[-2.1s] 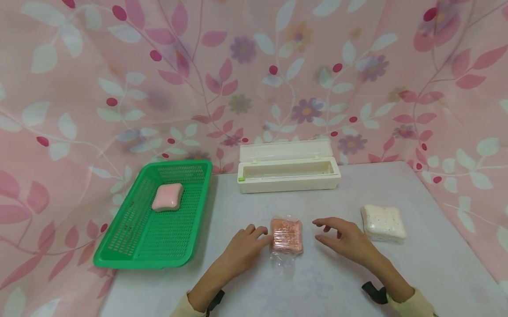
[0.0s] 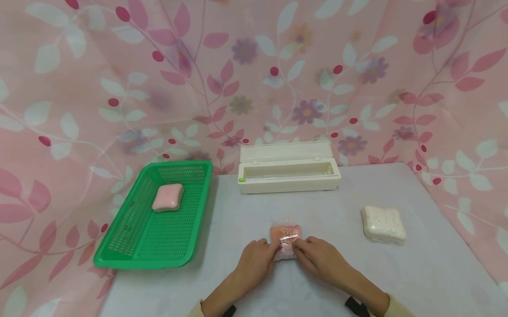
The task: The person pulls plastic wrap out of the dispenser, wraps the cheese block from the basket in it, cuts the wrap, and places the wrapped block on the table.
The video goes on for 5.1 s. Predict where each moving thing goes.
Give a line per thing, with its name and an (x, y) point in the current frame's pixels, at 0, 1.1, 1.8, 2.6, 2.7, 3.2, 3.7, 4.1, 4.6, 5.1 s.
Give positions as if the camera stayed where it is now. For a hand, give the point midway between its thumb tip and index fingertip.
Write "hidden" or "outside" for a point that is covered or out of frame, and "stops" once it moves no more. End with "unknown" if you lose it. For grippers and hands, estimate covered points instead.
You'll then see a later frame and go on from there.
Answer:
left hand: (277, 250) (279, 240) (285, 258) (281, 260) (281, 260) (276, 247) (276, 228) (276, 229) (280, 232) (283, 249)
right hand: (293, 253) (294, 240) (291, 247) (302, 249) (301, 249) (300, 242) (301, 234) (300, 228) (298, 229) (297, 248)

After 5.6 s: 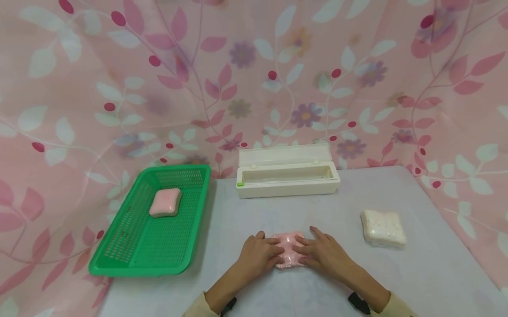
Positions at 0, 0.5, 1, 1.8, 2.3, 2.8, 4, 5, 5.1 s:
pink block wrapped in plastic: (289, 250) (290, 252) (286, 254) (343, 203) (346, 200) (345, 200) (354, 202) stops
left hand: (282, 256) (280, 258) (270, 250) (264, 251) (261, 254) (259, 252) (248, 183) stops
right hand: (295, 255) (295, 258) (300, 254) (352, 209) (352, 204) (353, 206) (329, 182) stops

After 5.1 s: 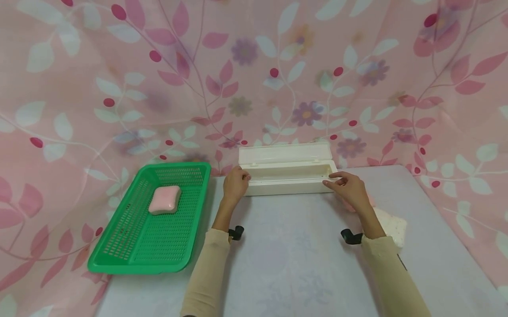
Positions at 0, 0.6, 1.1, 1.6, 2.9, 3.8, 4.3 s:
left hand: (248, 178) (249, 172) (251, 166) (251, 164) (252, 160) stops
right hand: (326, 180) (325, 180) (316, 176) (301, 174) (309, 177) (309, 174) (313, 168)

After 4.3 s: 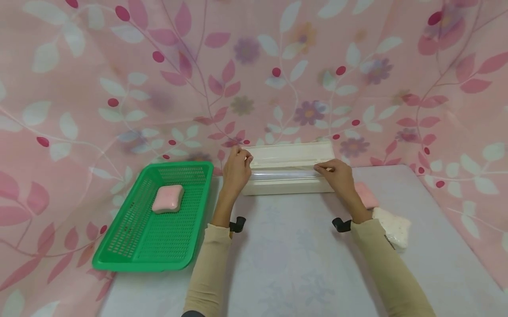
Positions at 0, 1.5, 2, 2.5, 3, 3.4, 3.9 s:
clear plastic wrap sheet: (286, 171) (290, 160) (288, 157) (288, 153) (290, 149) (290, 146) (291, 143)
left hand: (250, 158) (244, 145) (241, 140) (238, 134) (234, 122) (230, 113) (224, 107)
right hand: (315, 167) (329, 144) (332, 136) (336, 130) (341, 121) (347, 113) (359, 107)

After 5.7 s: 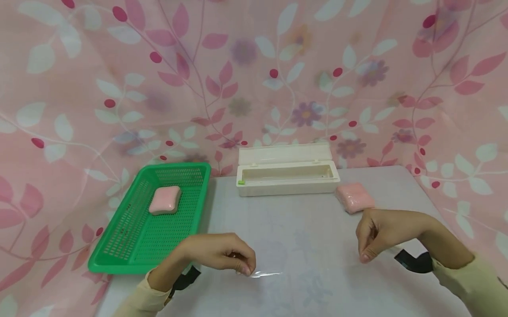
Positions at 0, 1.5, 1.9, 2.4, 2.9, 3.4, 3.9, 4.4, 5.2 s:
clear plastic wrap sheet: (297, 225) (294, 235) stops
left hand: (246, 278) (252, 297) (251, 307) (236, 270) (203, 215) (178, 190) (171, 195) (169, 200) (167, 197)
right hand: (363, 260) (340, 284) stops

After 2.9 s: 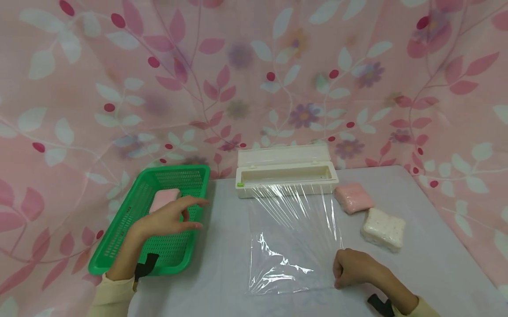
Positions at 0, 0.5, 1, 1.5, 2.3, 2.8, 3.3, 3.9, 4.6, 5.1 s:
pink cheese block: (164, 200) (164, 200) (166, 202) (167, 202) (167, 201) (168, 198) (185, 196) (216, 202) (256, 211) (283, 216)
left hand: (201, 217) (177, 192) (170, 197) (168, 202) (167, 199) (165, 197) (182, 195) (212, 206) (251, 217) (277, 219)

